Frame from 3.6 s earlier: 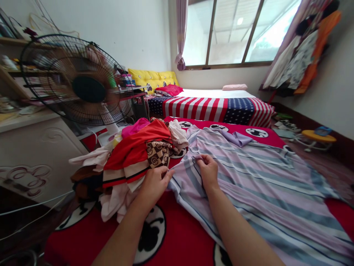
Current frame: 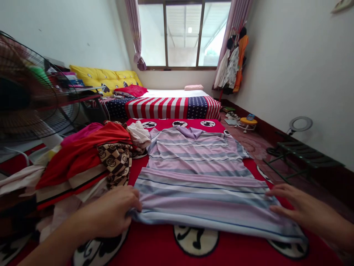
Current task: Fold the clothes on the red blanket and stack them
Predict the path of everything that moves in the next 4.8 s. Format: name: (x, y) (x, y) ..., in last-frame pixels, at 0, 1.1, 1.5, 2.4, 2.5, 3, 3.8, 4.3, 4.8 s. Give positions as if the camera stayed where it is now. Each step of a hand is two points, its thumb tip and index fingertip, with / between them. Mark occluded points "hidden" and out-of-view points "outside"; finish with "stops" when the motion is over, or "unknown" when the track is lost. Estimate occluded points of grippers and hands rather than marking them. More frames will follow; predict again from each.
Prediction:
lilac and gray striped polo shirt: (200, 171) (193, 170) (192, 170) (196, 171) (197, 171) (196, 172) (197, 172) (198, 169) (196, 165)
left hand: (132, 212)/(144, 212) (176, 164)/(177, 152) (176, 164)/(177, 152) (181, 166)/(176, 153) (181, 166)/(176, 153) unknown

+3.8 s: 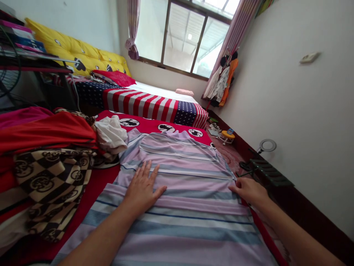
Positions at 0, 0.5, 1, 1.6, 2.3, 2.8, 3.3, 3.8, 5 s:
lilac and gray striped polo shirt: (178, 189) (180, 185) (178, 180) (178, 179) (178, 178) (178, 179) (179, 179) (177, 178) (188, 178)
left hand: (163, 186)/(159, 166) (164, 187)/(160, 167) (166, 187)/(160, 167) (167, 185)/(161, 167) (166, 186)/(161, 167) (166, 186)/(160, 167) (167, 185)/(161, 167) (166, 185)/(160, 168) (159, 178)/(164, 170)
right hand: (231, 184)/(237, 189) (216, 165)/(216, 164) (163, 131)/(160, 129) (159, 139)/(159, 133) (164, 139)/(160, 138) (165, 146)/(163, 145) (160, 133)/(160, 133) (134, 140)/(135, 137) (162, 140)/(164, 142)

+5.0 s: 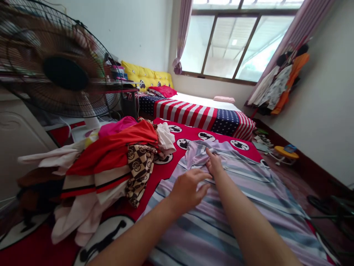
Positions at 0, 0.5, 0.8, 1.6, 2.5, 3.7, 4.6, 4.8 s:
lilac and gray striped polo shirt: (232, 194) (229, 197) (226, 195) (239, 206) (252, 216) (251, 215) (262, 225) (263, 223)
left hand: (208, 184)/(212, 178) (153, 207)/(149, 206) (153, 220)/(145, 222) (208, 259)/(216, 240) outside outside outside outside

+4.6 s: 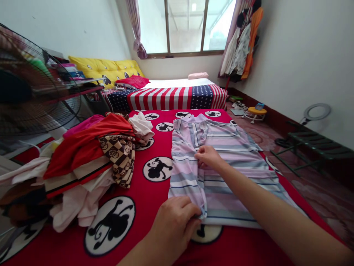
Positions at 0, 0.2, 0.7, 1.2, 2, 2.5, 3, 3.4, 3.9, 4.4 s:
lilac and gray striped polo shirt: (224, 163) (225, 162) (225, 163) (225, 163) (221, 161) (220, 160) (211, 155) (212, 153) (212, 153) (216, 163)
left hand: (196, 221)/(200, 221) (192, 222)/(195, 219) (178, 213)/(183, 213) (177, 212)/(181, 214) (194, 160)/(191, 150) (197, 161)/(193, 150) stops
right hand: (196, 156)/(196, 156) (197, 159)/(195, 154) (194, 182)/(198, 186) (192, 185)/(195, 188) (202, 150)/(202, 150) (217, 132)/(215, 131) (176, 121)/(179, 118) (186, 116)/(186, 114) (190, 121)/(192, 121) (209, 137)/(207, 133)

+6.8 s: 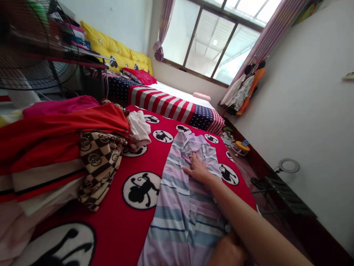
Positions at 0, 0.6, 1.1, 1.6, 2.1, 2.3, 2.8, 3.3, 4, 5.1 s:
lilac and gray striped polo shirt: (191, 188) (195, 199) (204, 200) (204, 198) (205, 201) (206, 203) (203, 199) (203, 200) (200, 197) (198, 196)
right hand: (187, 163)/(190, 154) (259, 262)/(254, 237) outside/(255, 247) outside outside outside outside outside (193, 242)/(190, 245) (243, 256)/(229, 242)

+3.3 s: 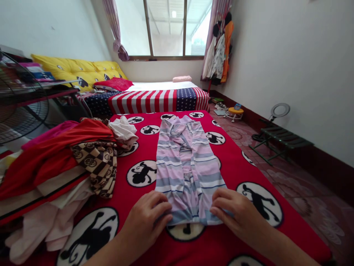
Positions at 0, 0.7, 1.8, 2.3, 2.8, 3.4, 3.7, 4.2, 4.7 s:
lilac and gray striped polo shirt: (186, 161) (186, 161) (186, 161) (185, 172) (184, 184) (187, 152) (186, 151) (185, 149) (183, 149)
left hand: (168, 210)/(172, 207) (158, 217)/(157, 221) (149, 210)/(161, 196) (149, 223)/(162, 222) (144, 218)/(150, 223) (167, 132)/(164, 130) (166, 132)/(161, 127) (157, 129)/(153, 125) (161, 148)/(160, 150)
right hand: (211, 207)/(212, 213) (187, 191)/(186, 193) (230, 187)/(217, 182) (228, 206)/(216, 202) (233, 203)/(227, 210) (196, 133)/(196, 130) (196, 132)/(197, 128) (191, 133)/(190, 127) (188, 140)/(187, 135)

